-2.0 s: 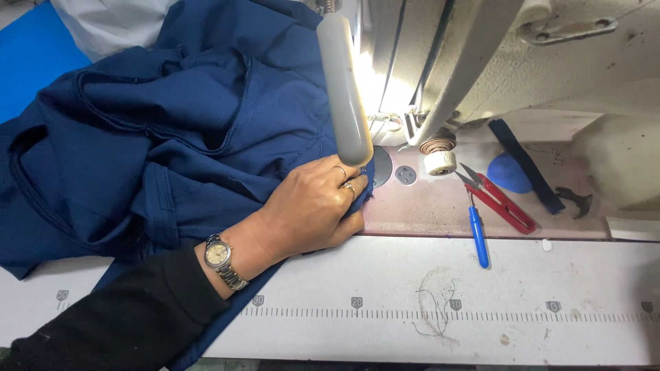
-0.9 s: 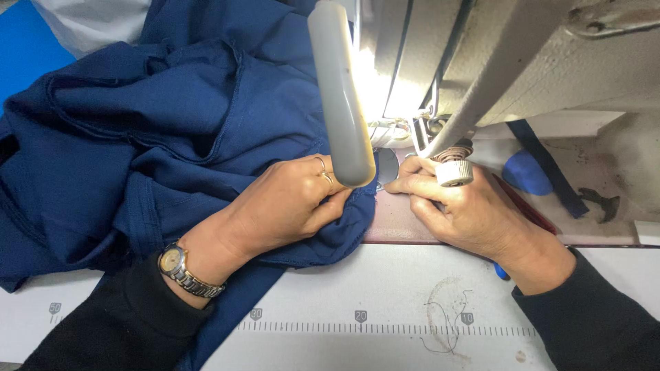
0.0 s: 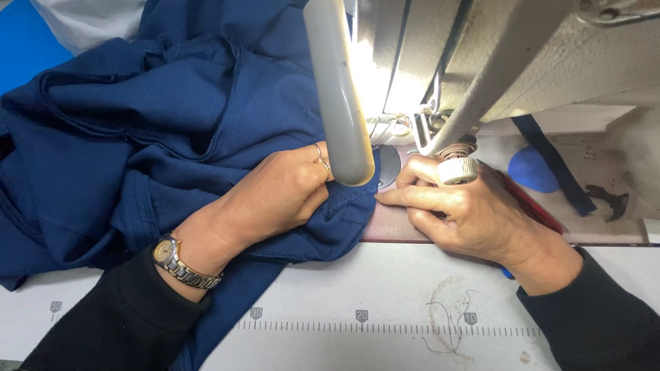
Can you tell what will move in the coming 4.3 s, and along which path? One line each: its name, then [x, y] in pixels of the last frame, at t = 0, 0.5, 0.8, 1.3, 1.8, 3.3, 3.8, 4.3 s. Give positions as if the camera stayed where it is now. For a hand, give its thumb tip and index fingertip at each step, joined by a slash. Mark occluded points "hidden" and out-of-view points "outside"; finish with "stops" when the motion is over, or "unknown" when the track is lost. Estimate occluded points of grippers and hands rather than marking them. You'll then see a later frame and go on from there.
left hand: [321, 183]/[350, 180] [339, 189]/[342, 185] [348, 185]/[336, 183] [350, 191]/[345, 187] [345, 195]/[349, 188] [348, 197]/[363, 182] [350, 192]/[363, 180] [350, 201]/[367, 182]
right hand: [410, 195]/[377, 196] [412, 195]/[372, 188] [411, 191]/[379, 193] [404, 195]/[378, 191] [405, 199]/[380, 194] [407, 176]/[383, 172] [410, 174]/[380, 167] [425, 174]/[387, 167]

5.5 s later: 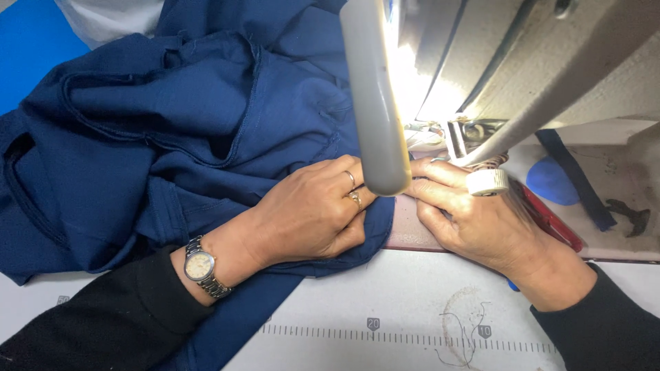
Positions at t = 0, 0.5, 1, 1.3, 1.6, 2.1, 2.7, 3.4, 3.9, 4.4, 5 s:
navy blue garment: [206, 146] [209, 145] [210, 145] [207, 147] [205, 145] [209, 154] [201, 179] [207, 213] [209, 196] [211, 185] [217, 174]
left hand: [363, 212]/[379, 191] [365, 210]/[378, 192] [368, 205]/[378, 190] [368, 216]/[381, 194] [361, 289]/[357, 236] [384, 249]/[376, 248] [298, 275]/[300, 251] [360, 331]/[335, 340] [343, 276]/[337, 288] [360, 231]/[376, 230] [348, 238]/[333, 233]
right hand: [424, 194]/[393, 184] [425, 191]/[394, 183] [427, 187]/[394, 179] [436, 184]/[397, 176] [439, 193]/[406, 192] [434, 201]/[401, 201] [394, 253]/[375, 233] [393, 319]/[383, 284] [391, 308]/[375, 297] [389, 317]/[376, 309] [385, 313]/[365, 299]

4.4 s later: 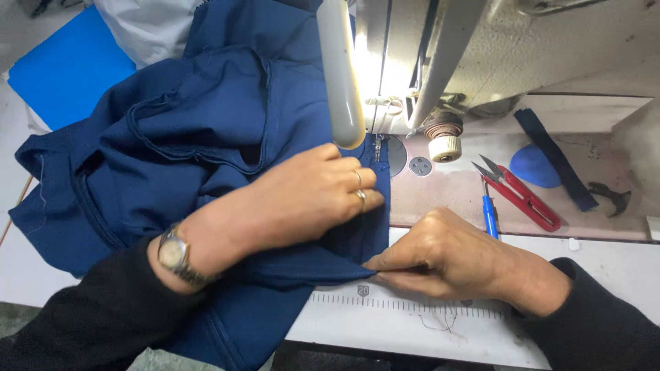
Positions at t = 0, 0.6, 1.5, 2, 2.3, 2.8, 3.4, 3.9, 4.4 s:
navy blue garment: [227, 163] [232, 152] stops
left hand: [354, 206]/[369, 207] [343, 212]/[330, 207] [355, 217]/[375, 186] [364, 218]/[369, 187] [363, 218]/[378, 180] [363, 219]/[379, 180] [364, 219]/[381, 182] [365, 220]/[383, 180] [360, 217]/[384, 181]
right hand: [377, 279]/[366, 274] [371, 272]/[356, 262] [370, 271]/[356, 263] [370, 271]/[359, 264] [370, 270]/[359, 264] [370, 270]/[358, 264] [370, 269]/[360, 265] [371, 271]/[359, 266] [389, 238]/[378, 223]

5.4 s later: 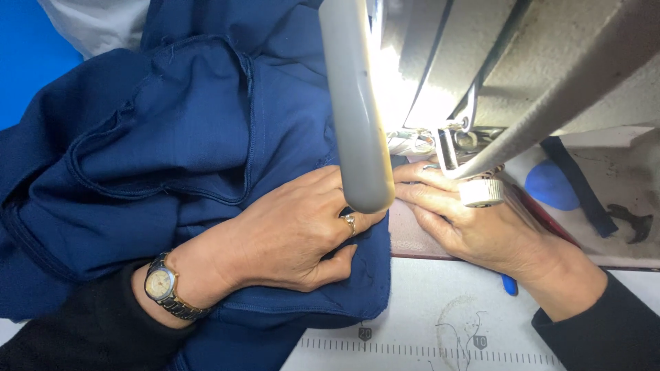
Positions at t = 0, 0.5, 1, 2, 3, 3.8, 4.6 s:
left hand: [354, 243]/[388, 210] [355, 246]/[380, 215] [355, 242]/[388, 206] [355, 237]/[364, 218] [352, 227]/[357, 213] [358, 224]/[364, 212] [357, 224]/[379, 205]
right hand: [417, 198]/[383, 190] [415, 195]/[410, 199] [414, 193]/[405, 194] [421, 195]/[387, 188] [419, 192]/[395, 184] [427, 190]/[392, 183] [423, 192]/[389, 187]

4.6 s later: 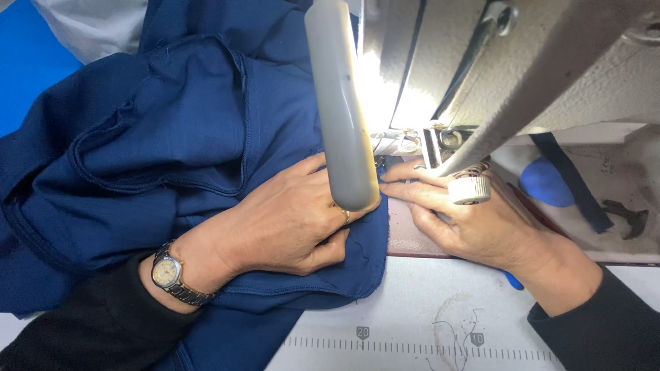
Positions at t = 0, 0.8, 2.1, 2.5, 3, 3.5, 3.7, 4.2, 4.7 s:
navy blue garment: [199, 172] [197, 171] [185, 173] stops
left hand: [349, 225]/[370, 206] [339, 216]/[360, 207] [360, 314]/[361, 201] [339, 257]/[353, 221] [374, 300]/[322, 253] [364, 265]/[371, 210] [363, 263]/[373, 212] [363, 323]/[353, 239] [359, 255]/[342, 267]
right hand: [414, 193]/[380, 189] [412, 200]/[390, 192] [364, 282]/[356, 265] [369, 284]/[357, 271] [368, 288]/[357, 277] [368, 286]/[361, 280] [368, 287]/[357, 277] [369, 286]/[359, 272] [370, 283]/[393, 291]

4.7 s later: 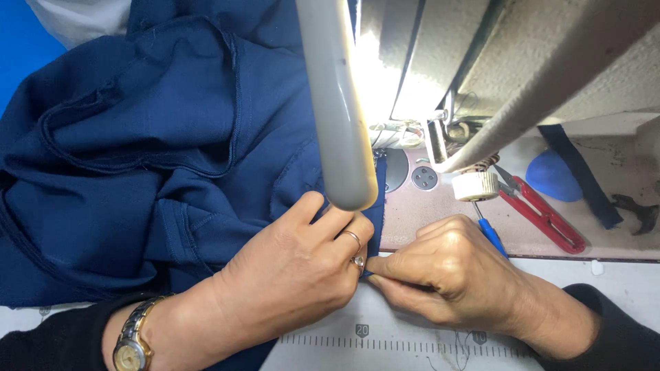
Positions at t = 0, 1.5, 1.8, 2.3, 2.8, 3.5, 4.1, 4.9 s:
left hand: [361, 247]/[344, 259] [381, 250]/[352, 274] [374, 250]/[350, 273] [370, 247]/[362, 250] [370, 249]/[375, 235] [370, 237]/[350, 249] [338, 224]/[338, 239] [366, 227]/[366, 226]
right hand: [373, 275]/[396, 284] [378, 268]/[423, 286] [377, 269]/[417, 284] [377, 269]/[422, 283] [375, 272]/[418, 284] [376, 268]/[414, 282] [376, 272]/[368, 264] [376, 271]/[376, 271]

